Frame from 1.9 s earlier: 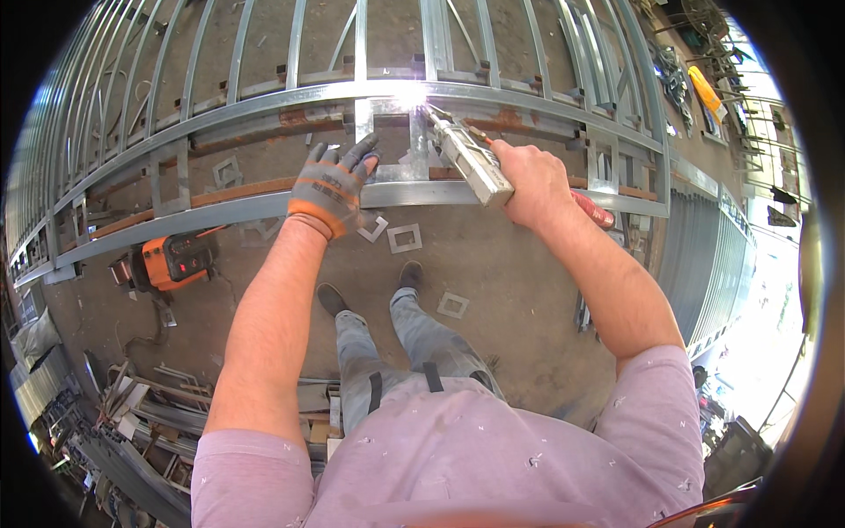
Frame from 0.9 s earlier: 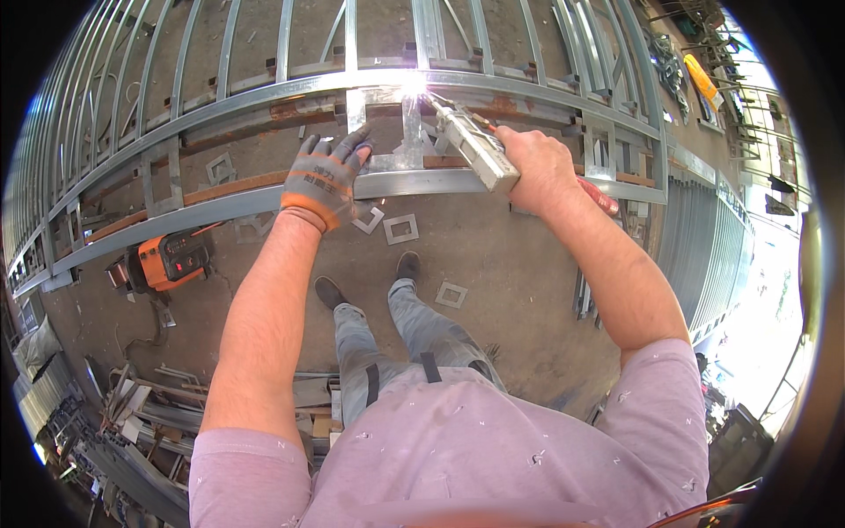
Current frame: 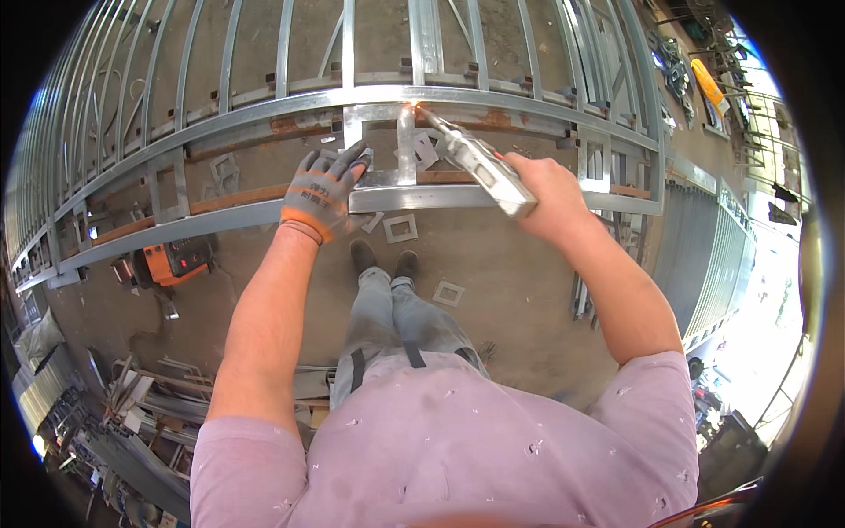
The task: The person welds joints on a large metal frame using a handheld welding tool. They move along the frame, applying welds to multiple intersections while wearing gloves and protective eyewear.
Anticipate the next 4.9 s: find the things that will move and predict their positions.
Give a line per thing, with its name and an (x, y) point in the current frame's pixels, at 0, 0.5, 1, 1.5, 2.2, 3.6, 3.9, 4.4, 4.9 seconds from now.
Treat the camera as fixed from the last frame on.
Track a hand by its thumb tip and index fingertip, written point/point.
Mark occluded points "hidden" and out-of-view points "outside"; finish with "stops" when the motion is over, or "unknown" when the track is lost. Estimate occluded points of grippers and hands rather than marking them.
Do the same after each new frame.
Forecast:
handheld laser welding gun: (486, 169) (516, 174) (441, 151) (430, 151) (432, 157) (446, 161) (491, 146) (488, 158) (487, 159)
left hand: (345, 209)/(362, 163) (340, 190)/(326, 164) (287, 184)/(272, 166) (285, 188)/(270, 167) (282, 189)/(270, 168) (278, 187)/(268, 168) stops
right hand: (515, 200)/(502, 167) (529, 218)/(521, 193) (470, 183)/(460, 171) (468, 178)/(447, 177) (468, 182)/(449, 177) (485, 187)/(457, 179) (528, 176)/(495, 169) (525, 182)/(498, 177) (525, 184)/(498, 177)

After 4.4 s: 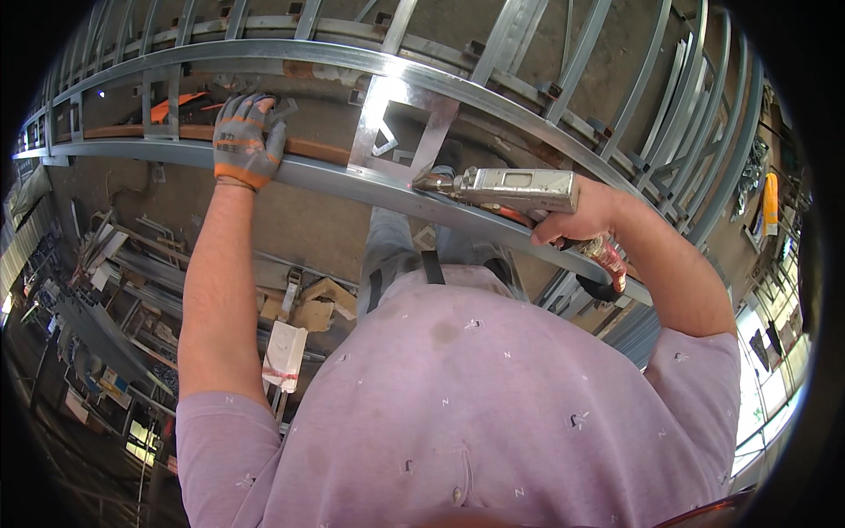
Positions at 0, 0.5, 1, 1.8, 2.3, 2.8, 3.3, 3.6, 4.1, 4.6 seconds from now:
handheld laser welding gun: (515, 189) (513, 189) (518, 190) (523, 193) (538, 194) (572, 325) (651, 357) (639, 289) (621, 255) (621, 250)
left hand: (275, 120)/(273, 97) (277, 119)/(272, 97) (275, 117)/(272, 96) (272, 119)/(271, 95) (269, 116)/(267, 95) (260, 92)/(254, 73) (516, 246)/(550, 221) (554, 244)/(588, 212) stops
right hand: (535, 238)/(514, 212) (534, 239)/(514, 211) (536, 239)/(517, 209) (543, 243)/(523, 212) (553, 254)/(529, 216) (553, 346)/(561, 328) (634, 366)/(647, 356) (633, 309)/(645, 296) (622, 277)/(635, 258) (621, 271)/(637, 253)

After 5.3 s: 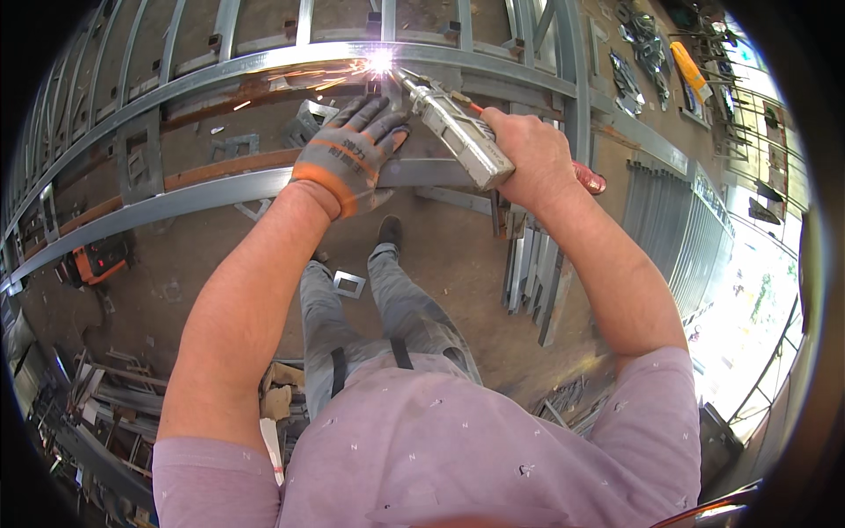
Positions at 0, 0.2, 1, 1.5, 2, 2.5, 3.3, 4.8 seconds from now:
handheld laser welding gun: (459, 136) (462, 136) (470, 136) (474, 137) (508, 147) (510, 144) (514, 144) (555, 161)
right hand: (491, 156)/(489, 129) (490, 161)/(492, 129) (496, 161)/(498, 131) (498, 164)/(496, 131) (526, 175)/(525, 146) (529, 172)/(528, 147) (531, 171)/(533, 152) (559, 196)/(560, 174)

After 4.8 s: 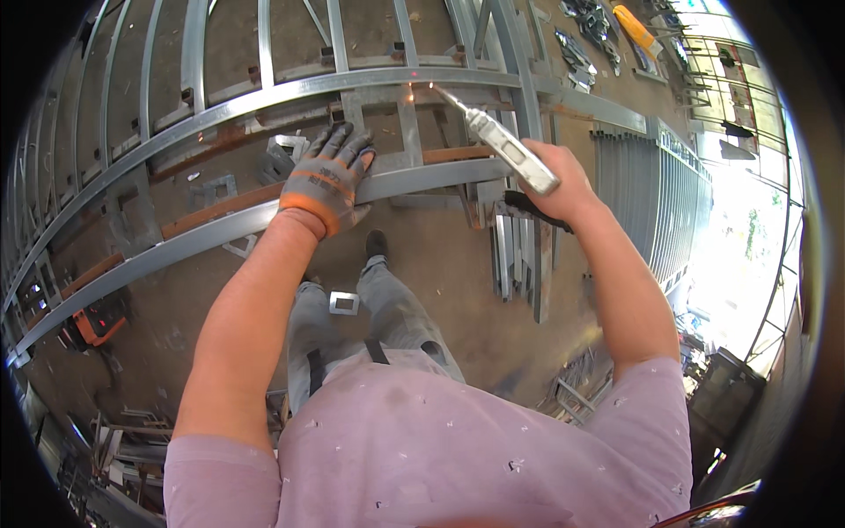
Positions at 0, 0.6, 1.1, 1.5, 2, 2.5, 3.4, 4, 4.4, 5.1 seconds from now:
handheld laser welding gun: (510, 149) (457, 137) (435, 141) (433, 143) (434, 137) (440, 138) (483, 121) (484, 134) stops
left hand: (363, 200)/(364, 147) (276, 183)/(259, 154) (276, 189)/(262, 160) (273, 191)/(262, 160) (270, 192)/(262, 158) (270, 191)/(259, 164) (267, 189)/(259, 163) (265, 188)/(257, 165) (264, 189)/(258, 164) (261, 195)/(255, 164)
right hand: (520, 180)/(517, 160) (495, 164)/(469, 139) (479, 159)/(450, 138) (480, 157)/(448, 139) (480, 154)/(445, 143) (484, 156)/(452, 142) (528, 149)/(488, 133) (527, 154)/(495, 143) (533, 159)/(497, 140) (534, 159)/(500, 139)

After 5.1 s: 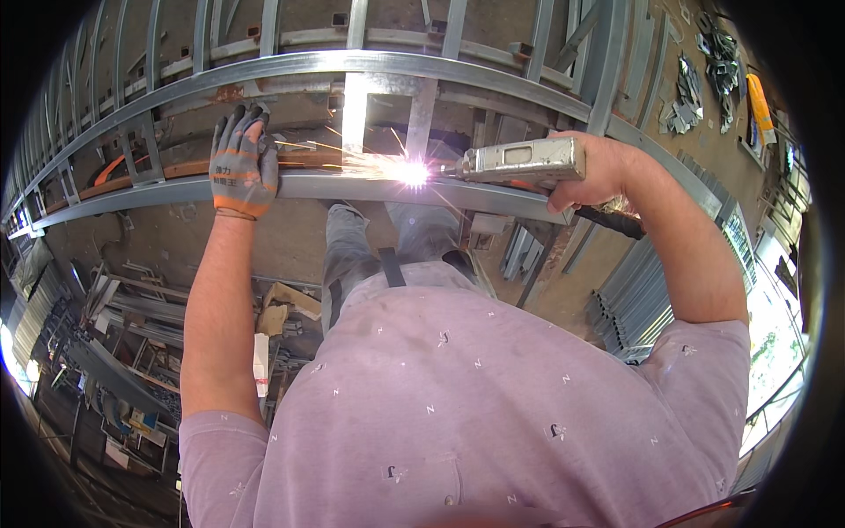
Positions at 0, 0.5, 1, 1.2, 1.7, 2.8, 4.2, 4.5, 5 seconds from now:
handheld laser welding gun: (520, 161) (523, 162) (596, 133) (656, 199) (524, 319) (140, 229) (102, 241) (100, 234) (81, 250)
left hand: (265, 147)/(264, 116) (263, 147)/(263, 118) (265, 144)/(263, 114) (270, 139)/(267, 110) (316, 174)/(297, 136) (160, 286)/(156, 274) (94, 204)/(83, 178) stops
right hand: (555, 218)/(536, 172) (558, 218)/(537, 172) (598, 198)/(579, 160) (620, 250)/(621, 214) (485, 336)/(502, 321) (149, 257)/(148, 236) (104, 253)/(104, 245) (100, 244)/(101, 233) (84, 257)/(86, 253)

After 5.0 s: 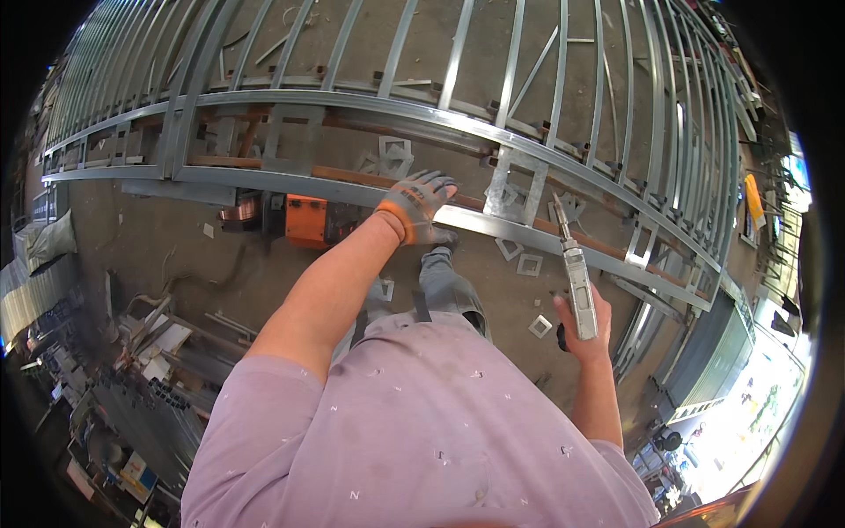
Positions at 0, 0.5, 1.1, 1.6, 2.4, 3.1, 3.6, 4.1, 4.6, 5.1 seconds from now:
handheld laser welding gun: (578, 289) (468, 259) (330, 152) (332, 144) (333, 143) (333, 144) (335, 146) (341, 149) stops
left hand: (448, 234)/(449, 187) (323, 175)/(313, 140) (322, 176)/(312, 141) (324, 174)/(317, 142) (321, 172)/(322, 143) (327, 176)/(317, 141) stops
right hand: (557, 300)/(569, 295) (449, 281)/(463, 269) (341, 180)/(341, 153) (348, 172)/(343, 140) (344, 169)/(344, 138) (344, 172)/(347, 144) (347, 174)/(351, 149) (353, 177)/(356, 151) stops

